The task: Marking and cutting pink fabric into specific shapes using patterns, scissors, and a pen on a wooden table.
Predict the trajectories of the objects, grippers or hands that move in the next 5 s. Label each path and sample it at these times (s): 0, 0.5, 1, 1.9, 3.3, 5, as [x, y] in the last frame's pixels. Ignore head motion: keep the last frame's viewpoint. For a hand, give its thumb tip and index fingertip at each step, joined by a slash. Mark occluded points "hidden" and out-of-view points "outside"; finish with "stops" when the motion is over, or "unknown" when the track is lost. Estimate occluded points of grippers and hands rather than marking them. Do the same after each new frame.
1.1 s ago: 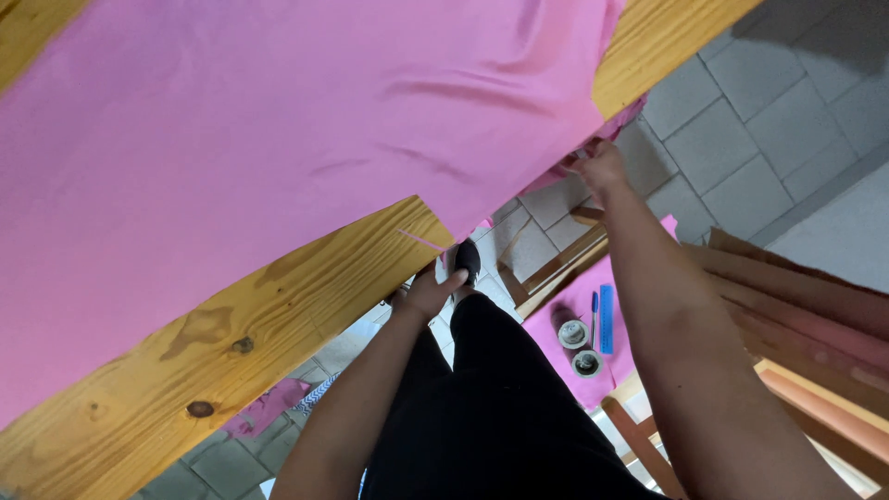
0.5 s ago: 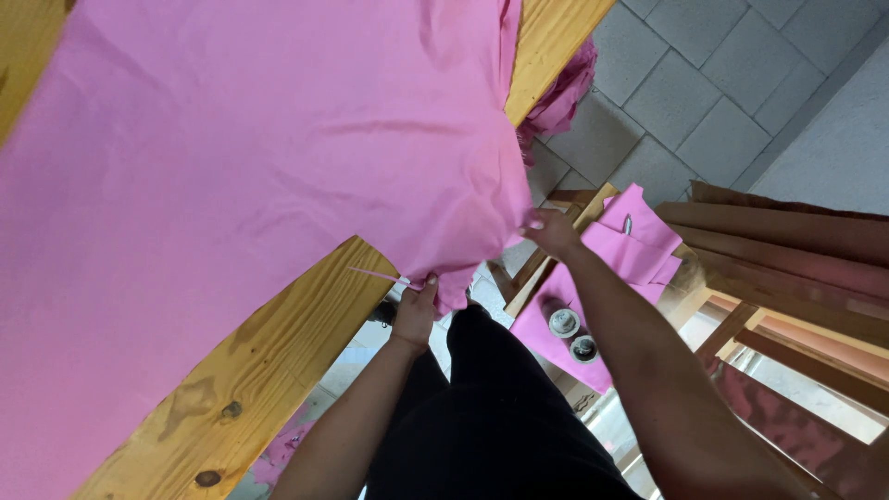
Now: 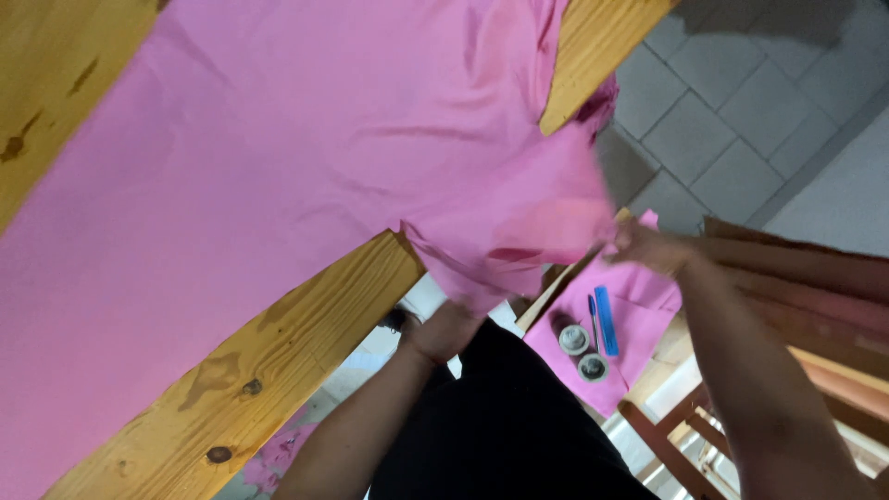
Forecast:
large pink fabric: [326, 167] [312, 153] [300, 163] [306, 163] [321, 151] [304, 143]
left hand: [461, 280]/[491, 272] [490, 270]/[507, 271] [553, 324]/[569, 306] [478, 140]/[501, 113] [509, 265]/[506, 198] [241, 321]/[234, 307]
right hand: [601, 260]/[609, 229] [562, 331]/[550, 292] [551, 264]/[546, 274] [588, 223]/[580, 228] [503, 301]/[543, 185] [645, 232]/[650, 196]

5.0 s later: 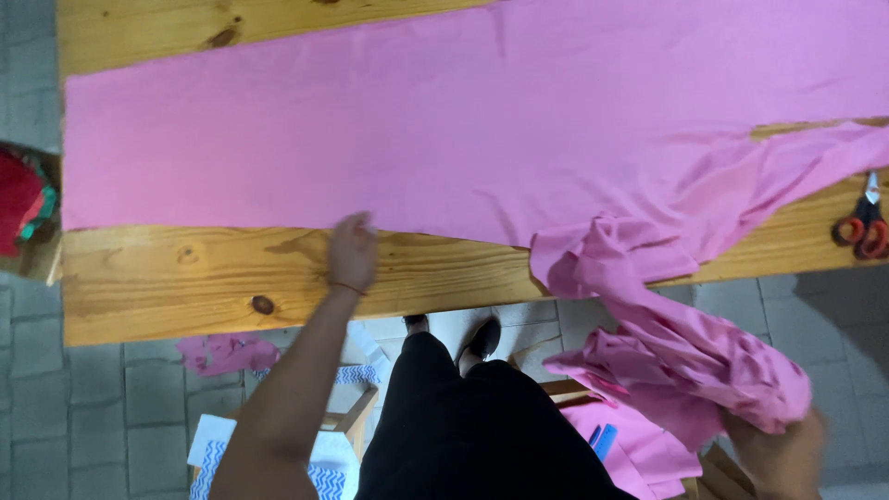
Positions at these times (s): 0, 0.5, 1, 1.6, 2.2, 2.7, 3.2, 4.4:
large pink fabric: [507, 146] [492, 151] [479, 156] [482, 161] [480, 158] [500, 160] [530, 144] [507, 170]
left hand: [368, 226]/[369, 213] [215, 248]/[187, 229] [194, 226]/[187, 193] [196, 224]/[183, 193] [247, 221]/[227, 189] [337, 216]/[304, 183] [346, 205]/[305, 183] [354, 235]/[307, 208]

